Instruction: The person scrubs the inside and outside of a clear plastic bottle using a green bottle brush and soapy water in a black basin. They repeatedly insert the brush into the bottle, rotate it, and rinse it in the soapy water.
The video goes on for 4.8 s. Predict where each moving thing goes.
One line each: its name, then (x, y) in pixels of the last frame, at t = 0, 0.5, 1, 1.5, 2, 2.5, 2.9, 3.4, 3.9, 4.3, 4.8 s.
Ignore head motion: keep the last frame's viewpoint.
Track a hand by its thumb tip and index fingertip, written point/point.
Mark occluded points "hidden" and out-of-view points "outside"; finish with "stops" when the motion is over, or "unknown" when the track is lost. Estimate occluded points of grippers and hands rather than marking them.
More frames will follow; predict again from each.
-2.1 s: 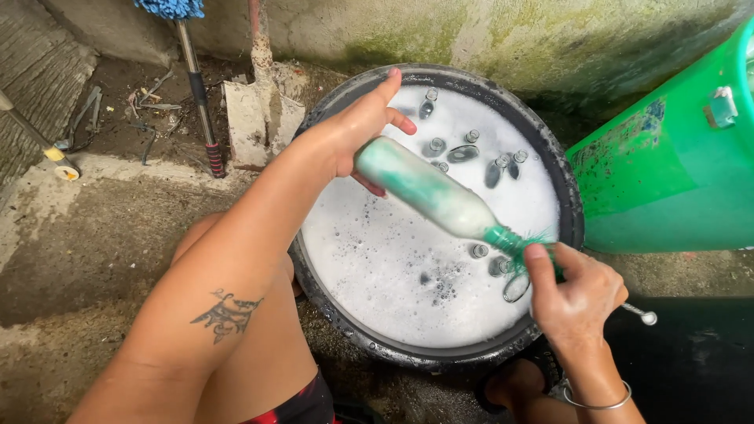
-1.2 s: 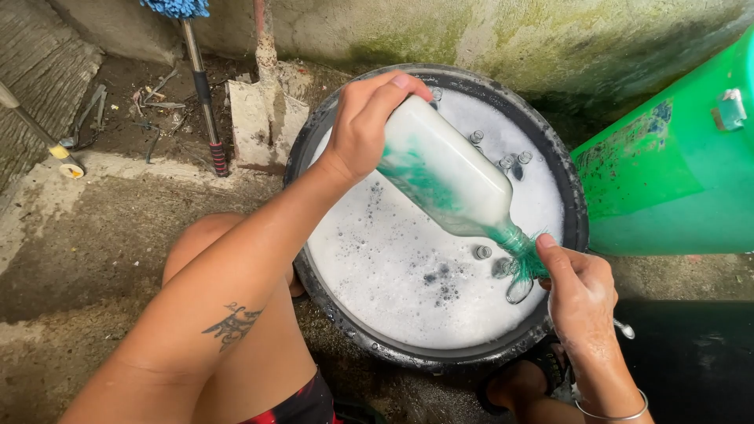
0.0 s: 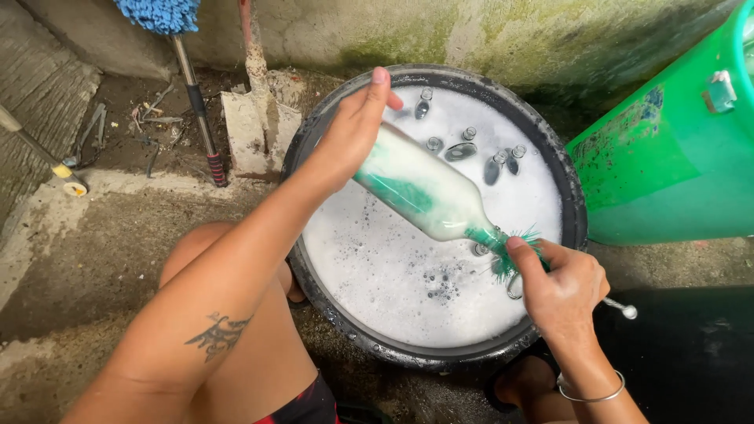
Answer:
clear flat bottle: (422, 188) (448, 159) (436, 190) (423, 190) (440, 178) (453, 150) (458, 130) (482, 199) (483, 205) (484, 210) (499, 224)
green bottle brush: (509, 247) (535, 228) (519, 247) (521, 239) (517, 239) (574, 156) (569, 117) (609, 235) (586, 251) (596, 251) (582, 269)
left hand: (373, 69)/(402, 110) (361, 64)/(379, 73) (409, 92)/(420, 107) (399, 82)/(404, 147) (412, 85)/(416, 99) (423, 81)/(412, 114) (413, 69)/(404, 105) (457, 130)/(441, 155) (460, 130)/(441, 156) (466, 139)/(446, 165) (472, 167)/(460, 177)
right hand: (514, 240)/(550, 280) (545, 229)/(562, 269) (531, 234)/(538, 271) (522, 238)/(540, 248) (529, 227)/(531, 243) (663, 194)/(681, 176) (552, 214)/(569, 189) (737, 202)/(696, 242) (681, 208)/(673, 251) (691, 211)/(685, 254) (633, 237)/(640, 267)

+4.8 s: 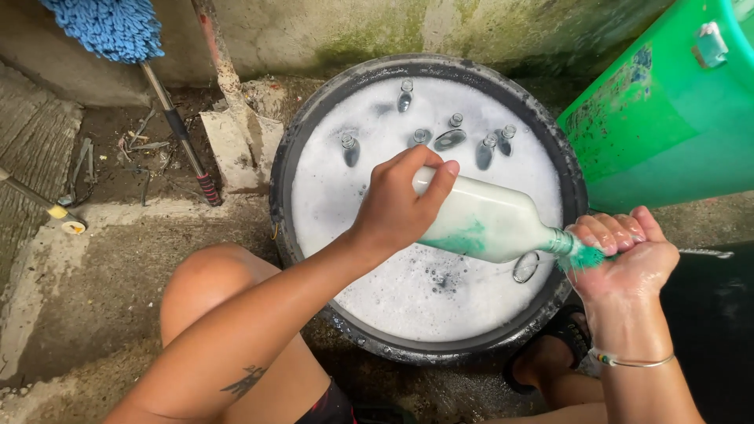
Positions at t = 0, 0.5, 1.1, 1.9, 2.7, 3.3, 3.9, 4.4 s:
clear flat bottle: (485, 221) (500, 240) (500, 230) (468, 188) (403, 174) (412, 185) (414, 199) (422, 203)
green bottle brush: (581, 251) (636, 242) (674, 235) (593, 184) (520, 226) (478, 264) (536, 243) (539, 251)
left hand: (450, 166)/(440, 177) (463, 195)/(463, 220) (458, 173)/(445, 196) (426, 133)/(411, 162) (400, 118)/(389, 113) (419, 128)/(407, 126) (403, 139)/(387, 149) (407, 125)/(400, 153)
right hand: (630, 213)/(639, 243) (738, 194)/(730, 207) outside (716, 185)/(723, 230) (516, 223)/(547, 247) (495, 226)/(477, 240) (546, 247)/(559, 224) (531, 261)/(550, 242)

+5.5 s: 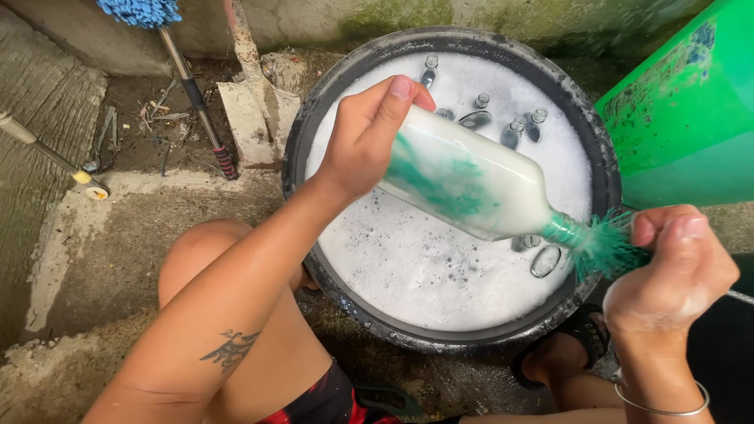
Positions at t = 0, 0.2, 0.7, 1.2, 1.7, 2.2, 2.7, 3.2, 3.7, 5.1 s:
clear flat bottle: (469, 180) (478, 177) (438, 167) (424, 137) (413, 133) (396, 156) (394, 158) (397, 153) (407, 141) (399, 170)
green bottle brush: (601, 244) (604, 234) (555, 222) (513, 222) (536, 204) (489, 248) (466, 273) (462, 277) (475, 272) (493, 246)
left hand: (403, 85)/(428, 117) (396, 107)/(424, 109) (383, 62)/(414, 117) (386, 42)/(392, 45) (372, 51)/(370, 55) (376, 78)/(377, 78) (368, 47)/(393, 70) (361, 27)/(400, 59) (387, 30)/(411, 41) (393, 115)/(366, 102)
right hand: (695, 223)/(631, 235) (699, 198)/(645, 221) (574, 220)/(586, 228) (540, 192)/(537, 204) (528, 205)/(557, 197) (489, 245)/(505, 260) (436, 296)/(466, 297) (439, 304)/(480, 306) (449, 308)/(476, 306) (507, 273)/(521, 257)

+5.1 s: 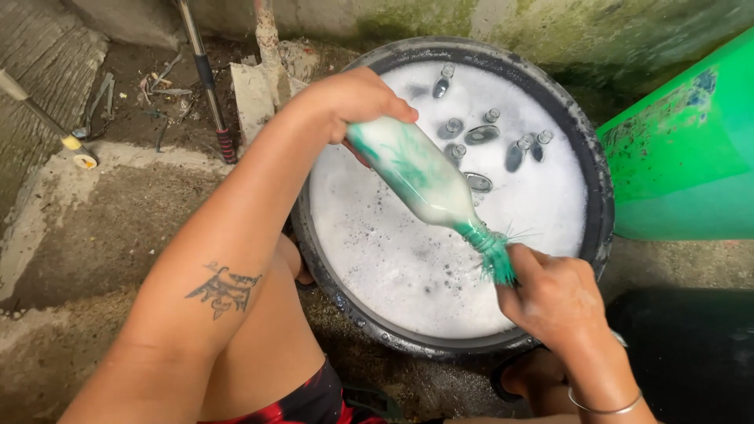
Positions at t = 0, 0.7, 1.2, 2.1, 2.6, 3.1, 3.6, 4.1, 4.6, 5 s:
clear flat bottle: (415, 173) (437, 166) (457, 151) (452, 128) (421, 119) (391, 93) (384, 74) outside outside (395, 61)
green bottle brush: (497, 257) (490, 275) (498, 275) (451, 261) (441, 237) (445, 231) (450, 247) (491, 237) (456, 237) (451, 243)
left hand: (419, 118)/(389, 102) (443, 65)/(448, 95) (461, 84)/(411, 70) (498, 148)/(424, 102) (455, 146)/(436, 143) (420, 104)/(410, 105) (408, 87)/(404, 90) (433, 23)/(453, 0) outside (405, 58)/(419, 82)
right hand: (508, 284)/(523, 271) (490, 295)/(491, 295) (474, 299)/(494, 303) (442, 275)/(448, 269) (428, 254)/(434, 255) (436, 235)/(457, 257) (439, 241)/(457, 284) (470, 249)/(497, 273) (442, 253)/(454, 253) (437, 254)/(446, 264)

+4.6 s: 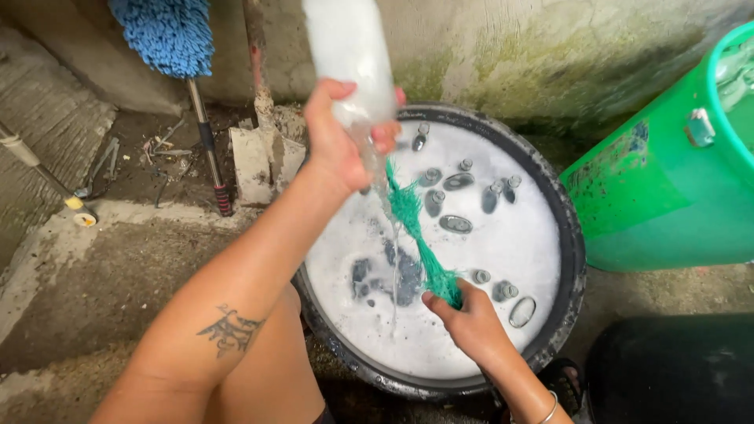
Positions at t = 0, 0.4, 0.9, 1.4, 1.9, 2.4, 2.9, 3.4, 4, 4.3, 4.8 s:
clear flat bottle: (352, 68) (373, 130) (416, 145) (424, 125) (436, 106) (431, 103) (441, 116) (430, 119) (425, 122) (424, 128) (450, 143)
green bottle brush: (437, 277) (433, 282) (438, 289) (434, 286) (428, 284) (418, 287) (425, 293) (427, 301) (427, 302) (433, 296) (492, 245)
left hand: (357, 87)/(384, 81) (381, 129)/(395, 145) (415, 154)/(429, 165) (421, 145)/(440, 160) (421, 133)/(458, 144) (391, 172)/(458, 167) (403, 148)/(465, 150) (416, 151)/(453, 138) (433, 175)/(436, 102) (430, 177)/(432, 96) (454, 218)/(440, 139)
right hand: (425, 291)/(437, 291) (421, 293)/(430, 302) (432, 302)/(447, 309) (428, 299)/(445, 306) (416, 296)/(446, 282) (405, 300)/(437, 282) (412, 307)/(435, 312) (418, 316)/(441, 324) (416, 318)/(440, 325) (421, 310)/(444, 310) (470, 267)/(472, 244)

